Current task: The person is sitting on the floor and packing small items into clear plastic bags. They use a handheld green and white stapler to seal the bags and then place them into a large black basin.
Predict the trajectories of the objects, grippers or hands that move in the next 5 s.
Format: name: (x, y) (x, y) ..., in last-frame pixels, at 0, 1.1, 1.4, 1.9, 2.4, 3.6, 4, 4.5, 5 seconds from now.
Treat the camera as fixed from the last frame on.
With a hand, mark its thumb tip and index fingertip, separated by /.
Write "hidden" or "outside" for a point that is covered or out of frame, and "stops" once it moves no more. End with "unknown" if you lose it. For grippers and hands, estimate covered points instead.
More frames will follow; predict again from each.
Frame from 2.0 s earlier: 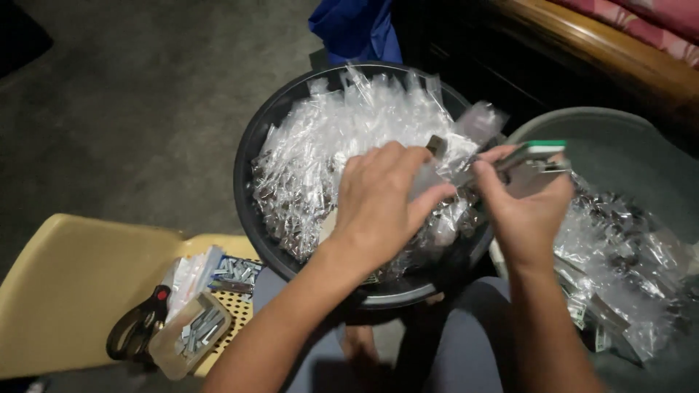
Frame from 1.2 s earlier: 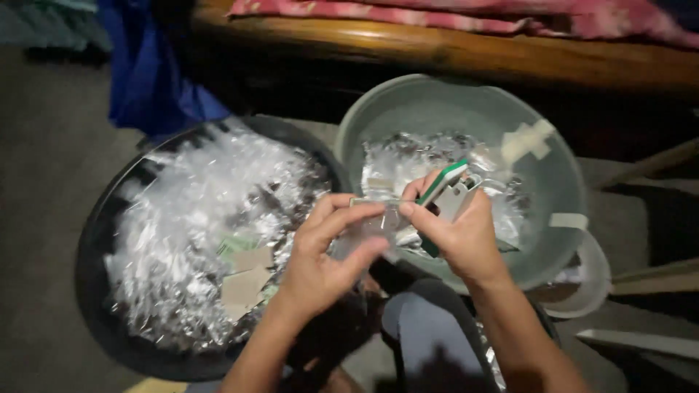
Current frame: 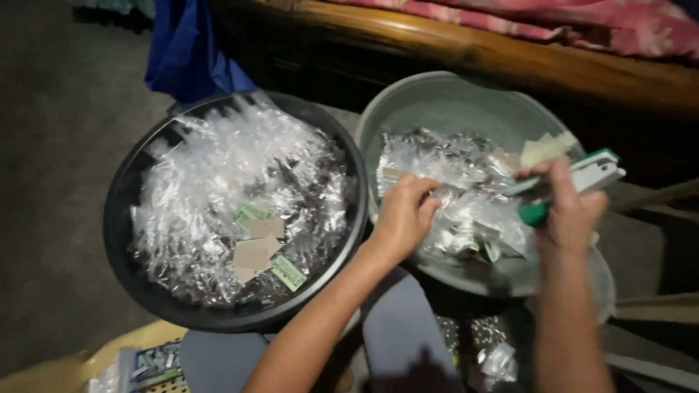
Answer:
green and white stapler: (570, 183) (540, 201) (565, 202) (589, 185) (603, 209) (552, 172) (537, 178) (540, 200) (526, 210)
clear plastic bags with green label: (464, 207) (474, 193) (486, 193) (509, 183) (524, 231) (485, 238) (490, 236) (473, 237) (463, 216)
small clear plastic bag: hidden (286, 83) (389, 70) (522, 190) (516, 240) (484, 251) (490, 244) (470, 247) (457, 231)
left hand: (439, 198)/(439, 184) (301, 108)/(281, 107) (386, 97)/(370, 98) (550, 231)/(510, 200) (521, 202)/(560, 207) (507, 219)/(503, 204) (498, 219)/(492, 207) (484, 219)/(475, 205) (469, 199)/(443, 181)
right hand: (556, 156)/(537, 169) (510, 195)/(530, 193) (519, 197)/(537, 189) (546, 179)/(557, 175) (549, 209)/(573, 200) (551, 146)/(539, 172) (528, 151)/(519, 174) (565, 178)/(537, 189) (482, 210)/(502, 207)

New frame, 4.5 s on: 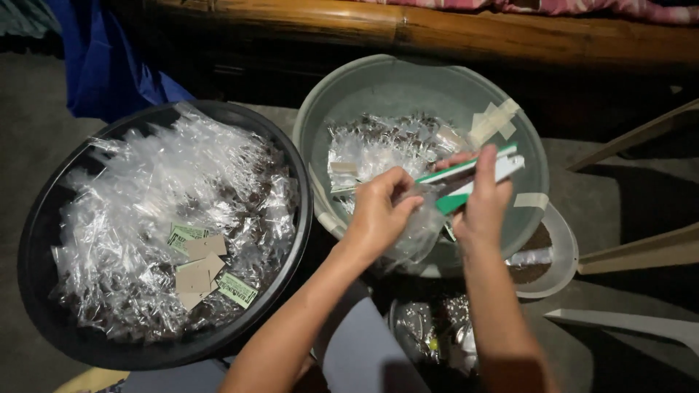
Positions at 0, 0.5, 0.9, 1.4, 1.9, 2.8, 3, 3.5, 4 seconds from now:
green and white stapler: (472, 177) (462, 188) (435, 197) (447, 199) (433, 192) (451, 188) (426, 200) (447, 169) (208, 171)
clear plastic bags with green label: (415, 224) (402, 205) (398, 196) (400, 168) (404, 213) (439, 136) (429, 164) (351, 196) (351, 196)
small clear plastic bag: (413, 235) (397, 221) hidden hidden hidden hidden hidden hidden hidden
left hand: (424, 204)/(413, 190) (402, 185)/(376, 170) (384, 201)/(380, 199) (402, 184)/(346, 113) (415, 224)/(414, 161) (334, 251)/(336, 235) (329, 246)/(331, 238) (111, 322)/(111, 315) (197, 300)/(205, 266)
right hand: (491, 151)/(469, 165) (419, 195)/(439, 188) (408, 199)/(424, 192) (410, 205)/(427, 194) (421, 214)/(429, 194) (457, 179)/(454, 164) (436, 208)/(435, 198) (444, 149)/(446, 150) (178, 157)/(199, 150)

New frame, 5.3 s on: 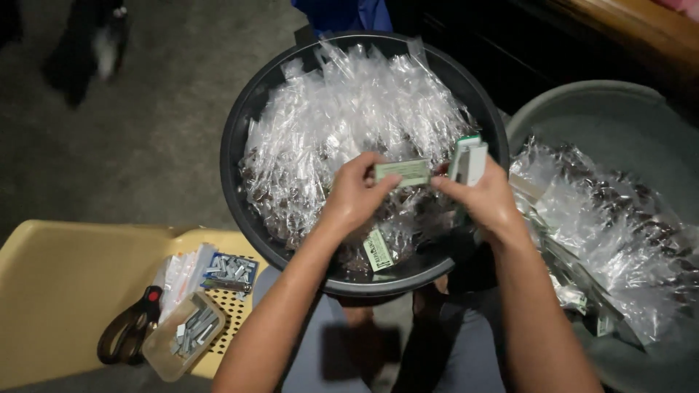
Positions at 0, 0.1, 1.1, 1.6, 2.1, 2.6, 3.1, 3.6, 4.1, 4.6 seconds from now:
green and white stapler: (467, 164) (468, 168) (443, 159) (456, 142) (464, 152) (439, 145) (466, 146) (471, 142) (435, 143) (458, 130)
green paper label: (402, 174) (417, 173) (378, 166) (355, 147) (391, 163) (393, 194) (400, 148) (402, 145) (375, 145) (369, 143)
small clear plastic bag: hidden hidden (337, 127) (379, 147) (384, 204) (403, 212) (378, 180) (393, 179) (387, 176) (377, 176)
small clear plastic bag: hidden hidden hidden hidden hidden hidden hidden (293, 128) (320, 127) (343, 160)
left hand: (401, 186)/(392, 169) (412, 185)/(405, 171) (331, 127)/(322, 137) (377, 158)/(349, 89) (391, 171)/(385, 154) (406, 200)/(400, 184) (331, 120)/(337, 105) (293, 122)/(286, 119) (323, 135)/(316, 125) (359, 166)/(332, 128)
right hand: (423, 188)/(447, 165) (429, 183)/(452, 163) (403, 176)/(421, 158) (403, 153)/(420, 140) (411, 157)/(430, 140) (427, 120)/(431, 149) (418, 154)/(438, 143) (428, 153)/(441, 142) (406, 154)/(418, 139) (410, 142)/(425, 125)

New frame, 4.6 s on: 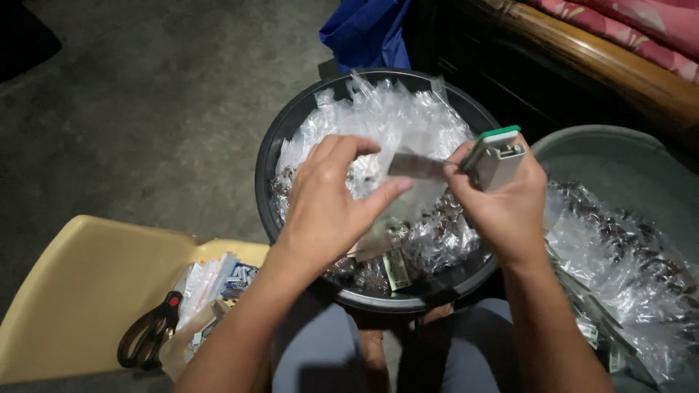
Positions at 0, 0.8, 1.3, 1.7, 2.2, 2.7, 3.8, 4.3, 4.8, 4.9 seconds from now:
green and white stapler: (494, 159) (522, 176) (509, 185) (528, 192) (534, 196) (488, 187) (511, 174) (497, 185) (478, 158) (475, 160)
green paper label: (416, 166) (438, 199) (427, 207) (473, 182) (470, 180) (435, 175) (440, 173) (434, 187) (429, 200) (429, 201)
small clear plastic bag: (415, 196) (426, 225) (430, 228) (446, 213) (453, 212) (430, 204) (430, 212) (422, 229) (442, 233) (442, 236)
small clear plastic bag: (388, 180) (426, 225) (430, 228) hidden hidden hidden hidden hidden hidden hidden
small clear plastic bag: hidden hidden hidden hidden (394, 127) (419, 117) (445, 175) (420, 229) hidden hidden
left hand: (407, 185)/(381, 151) (425, 208)/(421, 199) (415, 222)/(415, 207) (402, 134)/(404, 130) (389, 137)/(381, 136) (423, 123)/(415, 120) (438, 180)/(457, 162) (437, 201)/(440, 183) (441, 209)/(437, 194) (437, 211)/(434, 195)
right hand: (448, 168)/(463, 154) (501, 146)/(486, 159) (498, 156)/(482, 175) (484, 194)/(510, 184) (492, 191)/(514, 183) (454, 190)/(473, 178) (457, 177)/(483, 163) (448, 193)/(470, 175) (462, 129)/(460, 166) (457, 133)/(457, 168)

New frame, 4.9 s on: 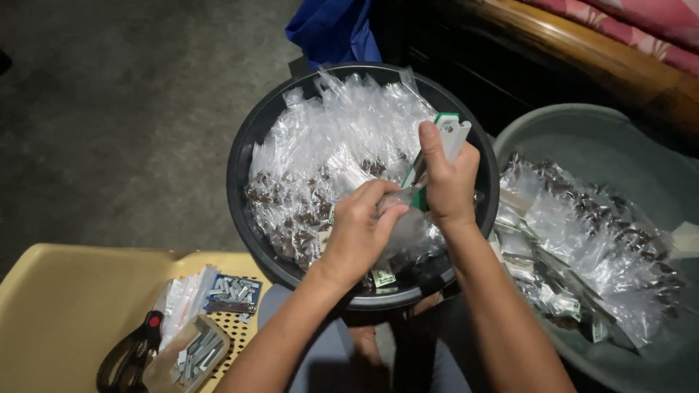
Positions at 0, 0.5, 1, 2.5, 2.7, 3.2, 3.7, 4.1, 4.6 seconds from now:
green and white stapler: (439, 153) (450, 162) (445, 170) (429, 192) (435, 205) (457, 185) outside (568, 263) (595, 214)
green paper label: (398, 198) (403, 206) (396, 213) (391, 205) (385, 202) (410, 209) (684, 127) (548, 257) hidden
small clear plastic bag: (413, 231) (422, 234) (415, 237) (351, 244) (370, 146) (412, 232) (652, 140) (572, 229) hidden
left hand: (407, 207)/(402, 191) (419, 212)/(414, 198) (415, 216)/(408, 208) (374, 200)/(370, 169) (409, 228)/(336, 116) (409, 240)/(415, 226) (320, 248)/(321, 240) (302, 241)/(304, 231) (338, 259)/(343, 249)
right hand: (419, 127)/(423, 162) (425, 140)/(440, 167) (424, 146)/(433, 170) (403, 216)/(416, 201) (411, 215)/(417, 199) (432, 212)/(439, 182) outside (562, 271)/(574, 262) (558, 220)/(587, 205)

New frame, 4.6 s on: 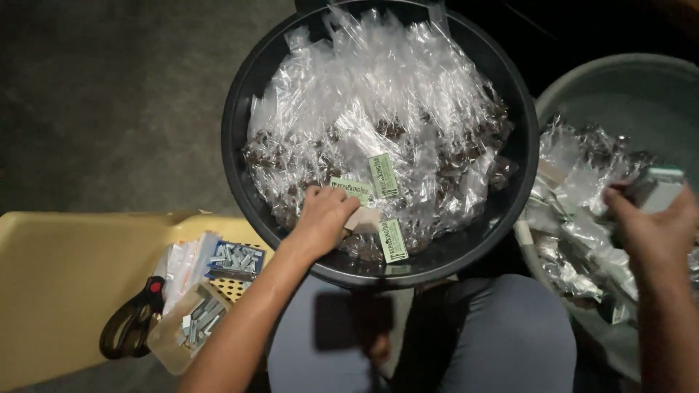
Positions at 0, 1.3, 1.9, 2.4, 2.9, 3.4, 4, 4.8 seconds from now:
green and white stapler: (655, 190) (606, 155) (564, 133) (591, 151) (519, 133) (522, 153) (572, 141) (584, 136)
green paper label: (360, 218) (525, 145) (472, 124) (479, 151) (454, 187) (459, 159) (492, 134) (482, 153)
small clear plastic bag: hidden (425, 150) (492, 139) (476, 185) (469, 212) (445, 200) (469, 162) (471, 193)
small clear plastic bag: hidden hidden hidden hidden hidden hidden (380, 50) (478, 146)
left hand: (350, 227)/(356, 216) (425, 165)/(415, 165) (483, 185)/(474, 163) (489, 191)/(504, 160) (469, 189)/(464, 176) (474, 185)/(460, 159) (377, 68)/(377, 70) (484, 179)/(466, 110)
right hand: (607, 195)/(646, 178) (557, 155)/(580, 140) (505, 138)/(533, 124) (516, 160)/(550, 139) (516, 96)/(502, 137) (464, 158)/(482, 145) (521, 142)/(534, 135) (525, 141)/(544, 136)

